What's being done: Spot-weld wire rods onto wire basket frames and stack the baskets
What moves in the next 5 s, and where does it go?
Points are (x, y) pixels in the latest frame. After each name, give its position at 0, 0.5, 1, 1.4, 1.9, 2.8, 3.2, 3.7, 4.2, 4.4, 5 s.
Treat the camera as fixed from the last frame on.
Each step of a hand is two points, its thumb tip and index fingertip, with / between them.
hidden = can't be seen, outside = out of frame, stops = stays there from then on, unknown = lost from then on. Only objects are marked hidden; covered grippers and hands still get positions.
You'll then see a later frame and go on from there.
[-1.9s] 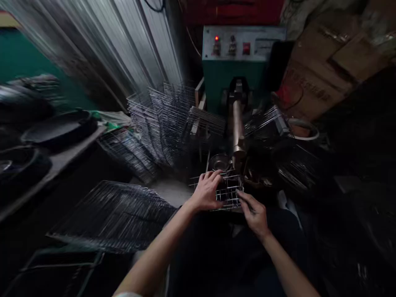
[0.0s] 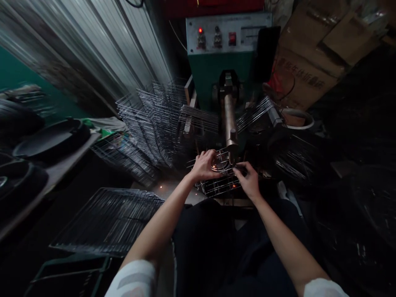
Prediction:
small rectangular wire basket: (218, 174) (219, 168) (217, 170) (230, 195) (246, 192) (250, 180) (248, 178) (248, 174) (242, 169) (244, 169) (240, 164)
short metal wire rods: (240, 170) (242, 169) (258, 181) (250, 212) (252, 201) (250, 196) (249, 194) (245, 184) (242, 176) (241, 173) (248, 174)
left hand: (221, 176)/(218, 157) (222, 171)/(220, 152) (205, 185)/(193, 162) (213, 210)/(205, 176) (238, 204)/(227, 172) (242, 195)/(229, 165) (241, 191)/(227, 163) (238, 185)/(226, 159) (236, 178)/(223, 155) (235, 177)/(222, 154) (232, 171)/(221, 148)
right hand: (236, 169)/(236, 168) (235, 166)/(235, 169) (253, 184)/(257, 182) (238, 215)/(231, 209) (247, 202)/(240, 200) (243, 192)/(232, 188) (241, 187)/(231, 185) (238, 179)/(230, 177) (235, 171)/(234, 169) (235, 169)/(236, 168) (235, 164)/(235, 166)

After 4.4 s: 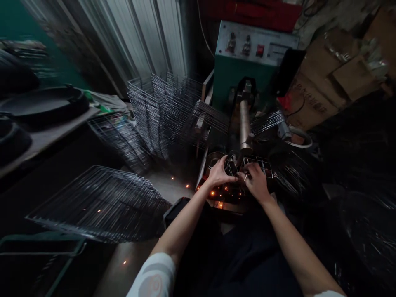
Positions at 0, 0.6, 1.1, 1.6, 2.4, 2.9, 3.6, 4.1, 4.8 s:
small rectangular wire basket: (247, 173) (244, 168) (239, 170) (221, 177) (253, 187) (252, 183) (248, 175) (245, 168) (240, 171)
short metal wire rods: (246, 177) (252, 179) (257, 180) (258, 197) hidden hidden (248, 181) (248, 172) (262, 186)
left hand: (237, 179)/(228, 155) (235, 174)/(226, 149) (223, 191)/(217, 167) (203, 191)/(199, 167) (239, 196)/(234, 167) (238, 191)/(233, 163) (236, 181)/(231, 156) (233, 172)/(229, 149) (226, 188)/(219, 170)
right hand: (240, 171)/(241, 171) (241, 167)/(240, 169) (253, 181)/(256, 179) (254, 200)/(253, 200) (245, 195)/(235, 189) (243, 188)/(234, 184) (241, 175)/(240, 176) (242, 167)/(240, 169) (256, 187)/(260, 185)

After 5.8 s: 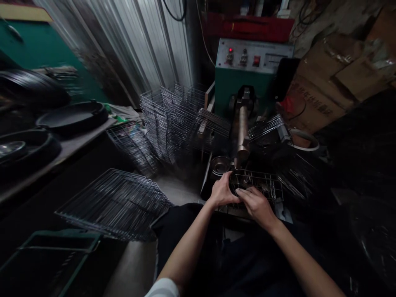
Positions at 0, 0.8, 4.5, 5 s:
small rectangular wire basket: (254, 190) (252, 185) (238, 189) (238, 185)
left hand: (241, 199)/(233, 171) (240, 192)/(233, 165) (220, 203)/(216, 173) (220, 200)/(214, 171)
right hand: (244, 197)/(234, 190) (242, 188)/(234, 184) (246, 197)/(237, 189) (248, 195)/(237, 189)

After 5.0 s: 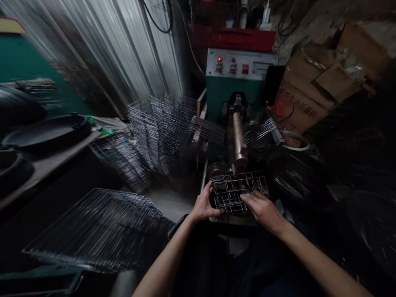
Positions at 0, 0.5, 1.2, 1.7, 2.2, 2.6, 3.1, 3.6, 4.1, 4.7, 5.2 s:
small rectangular wire basket: (239, 193) (236, 189) (230, 178) (232, 176) (237, 195) (242, 212) (241, 204) (241, 194) (239, 190) (233, 178) (233, 177)
short metal wire rods: hidden hidden hidden hidden (270, 199) (261, 223) hidden hidden hidden hidden (278, 185)
left hand: (221, 211)/(213, 180) (220, 206)/(212, 177) (218, 190)/(211, 165) (218, 198)/(209, 169) unknown
right hand: (250, 202)/(239, 197) (246, 196)/(236, 192) (243, 177)/(242, 179) (254, 178)/(253, 178) (267, 198)/(272, 197) (258, 226)/(250, 224) (245, 210)/(238, 206) (247, 202)/(237, 198) (244, 193)/(238, 192) (242, 174)/(241, 176) (271, 183)/(273, 180)

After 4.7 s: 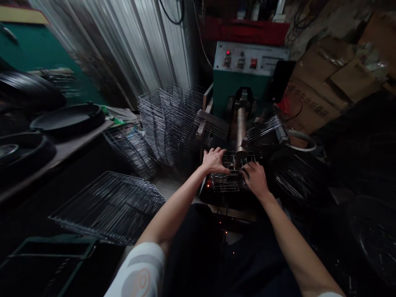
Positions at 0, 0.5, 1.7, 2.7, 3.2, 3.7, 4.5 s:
small rectangular wire basket: (233, 172) (233, 171) (238, 193) (233, 178) (231, 172) (231, 170) (236, 205)
left hand: (230, 173)/(229, 150) (216, 186)/(208, 161) (233, 201)/(233, 174) (233, 180)/(229, 159) (231, 171)/(227, 148) (216, 187)/(205, 160) (232, 212)/(233, 173)
right hand: (242, 169)/(241, 170) (269, 178)/(272, 177) (247, 201)/(235, 193) (240, 178)/(240, 178) (241, 169)/(239, 170) (263, 182)/(266, 177) (237, 207)/(233, 204)

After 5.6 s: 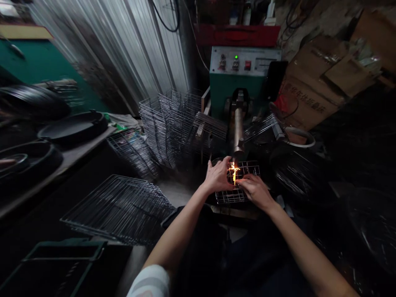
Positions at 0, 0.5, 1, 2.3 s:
small rectangular wire basket: (236, 181) (235, 175) (234, 169) (231, 170)
left hand: (235, 187)/(232, 157) (234, 178)/(231, 149) (231, 170)/(230, 143) (223, 153)/(223, 147)
right hand: (241, 186)/(234, 183) (240, 174)/(241, 171) (242, 167)/(244, 167) (249, 149)/(248, 150)

